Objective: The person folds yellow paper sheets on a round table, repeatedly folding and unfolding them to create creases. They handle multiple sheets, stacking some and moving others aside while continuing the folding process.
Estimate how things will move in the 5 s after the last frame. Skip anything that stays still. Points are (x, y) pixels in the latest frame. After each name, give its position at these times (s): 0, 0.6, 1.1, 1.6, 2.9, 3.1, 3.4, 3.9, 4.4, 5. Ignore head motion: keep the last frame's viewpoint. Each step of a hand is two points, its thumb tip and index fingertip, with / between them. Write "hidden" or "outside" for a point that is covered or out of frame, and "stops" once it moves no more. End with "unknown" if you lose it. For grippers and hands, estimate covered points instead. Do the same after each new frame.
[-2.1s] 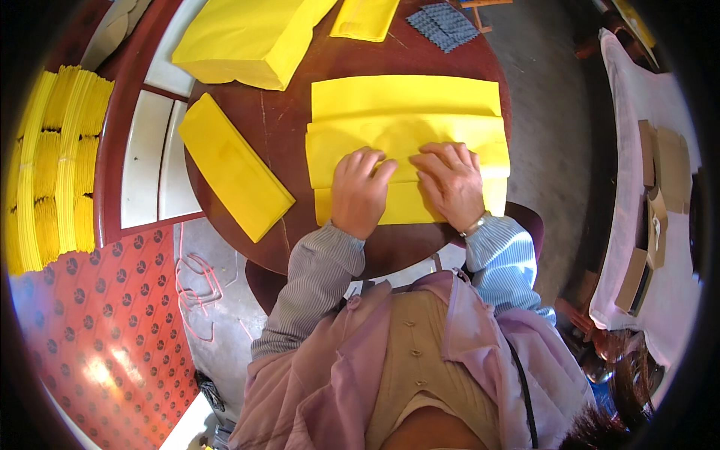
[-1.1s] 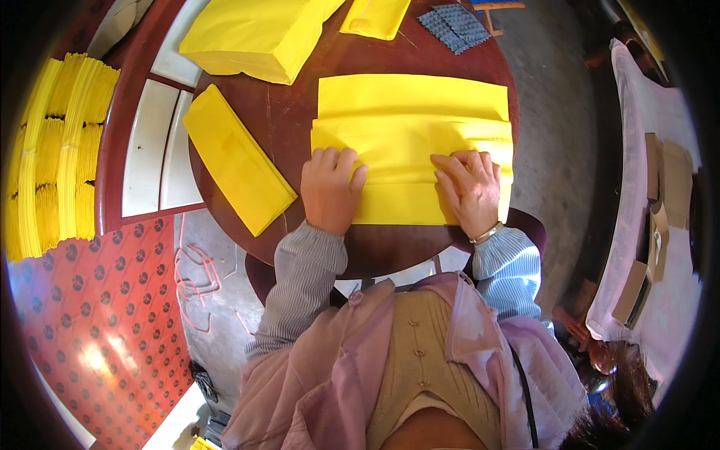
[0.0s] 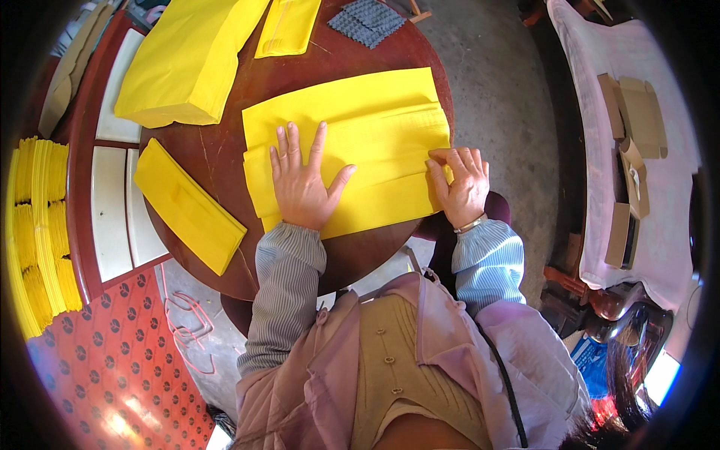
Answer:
folded yellow paper: (350, 150) (351, 145) (348, 151) (342, 150) (197, 196) (197, 195) (197, 194) (197, 194) (182, 215) (185, 202)
left hand: (348, 166)/(323, 124) (351, 168)/(322, 125) (324, 165)/(272, 132) (345, 209)/(340, 188) (174, 184)/(176, 179) (173, 183)/(174, 177) (173, 182)/(173, 176) (204, 155)/(176, 145) unknown
right hand: (433, 164)/(437, 156) (350, 163)/(359, 117) (408, 135)/(418, 100) (417, 101)/(421, 93) (243, 209)/(245, 203) (243, 208)/(244, 203) (243, 209)/(244, 204) (237, 211)/(236, 202) (242, 269)/(210, 244) (314, 52)/(322, 38)

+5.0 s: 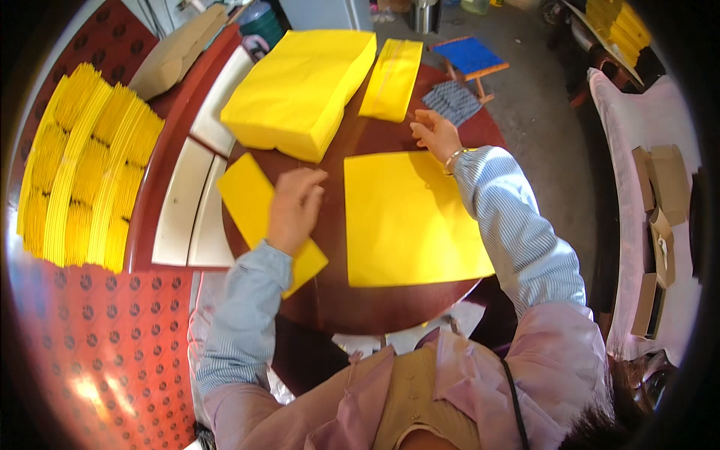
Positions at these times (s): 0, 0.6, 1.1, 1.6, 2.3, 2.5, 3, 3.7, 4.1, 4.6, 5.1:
folded yellow paper with red stripe: (393, 79) (391, 76) (415, 160) (441, 223) (439, 226) (437, 226) (430, 222) (427, 221) (430, 219) (435, 217) (435, 224)
left hand: (316, 191)/(316, 171) (381, 105)/(366, 105) (372, 203)/(369, 172) (347, 218)/(341, 189) (435, 234)/(430, 206) (429, 227)/(416, 197) (416, 237)/(393, 206) (395, 220)/(368, 191) (392, 218)/(367, 190) (385, 216)/(360, 191) (427, 247)/(430, 233)
right hand: (409, 122)/(414, 111) (391, 99)/(398, 110) (452, 129)/(441, 125) (504, 227)/(499, 216) (493, 239)/(495, 213) (437, 238)/(435, 206) (448, 221)/(447, 189) (450, 217)/(449, 186) (487, 197)/(480, 177) (480, 194)/(483, 188) (492, 203)/(482, 200)

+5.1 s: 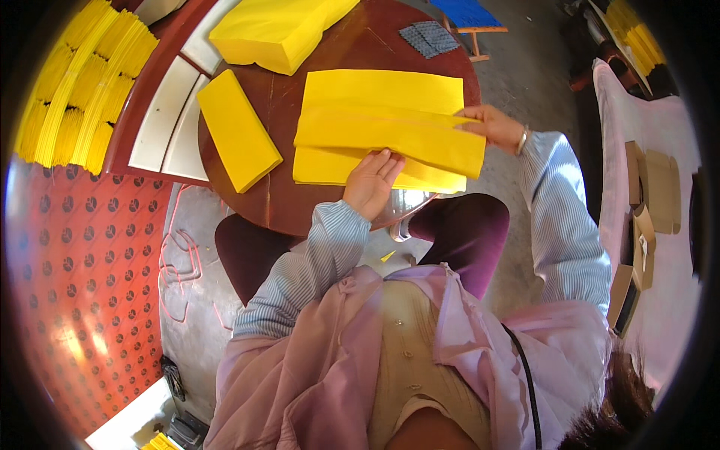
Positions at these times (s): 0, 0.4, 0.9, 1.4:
folded yellow paper with red stripe: (390, 134) (384, 151) (382, 166) (235, 115)
left hand: (382, 157)/(388, 147) (376, 156)/(380, 143) (336, 130)/(341, 120) (207, 83)/(215, 75)
right hand: (454, 126)/(446, 125) (444, 168)/(438, 157) (425, 217)/(422, 182) (257, 162)/(261, 132)

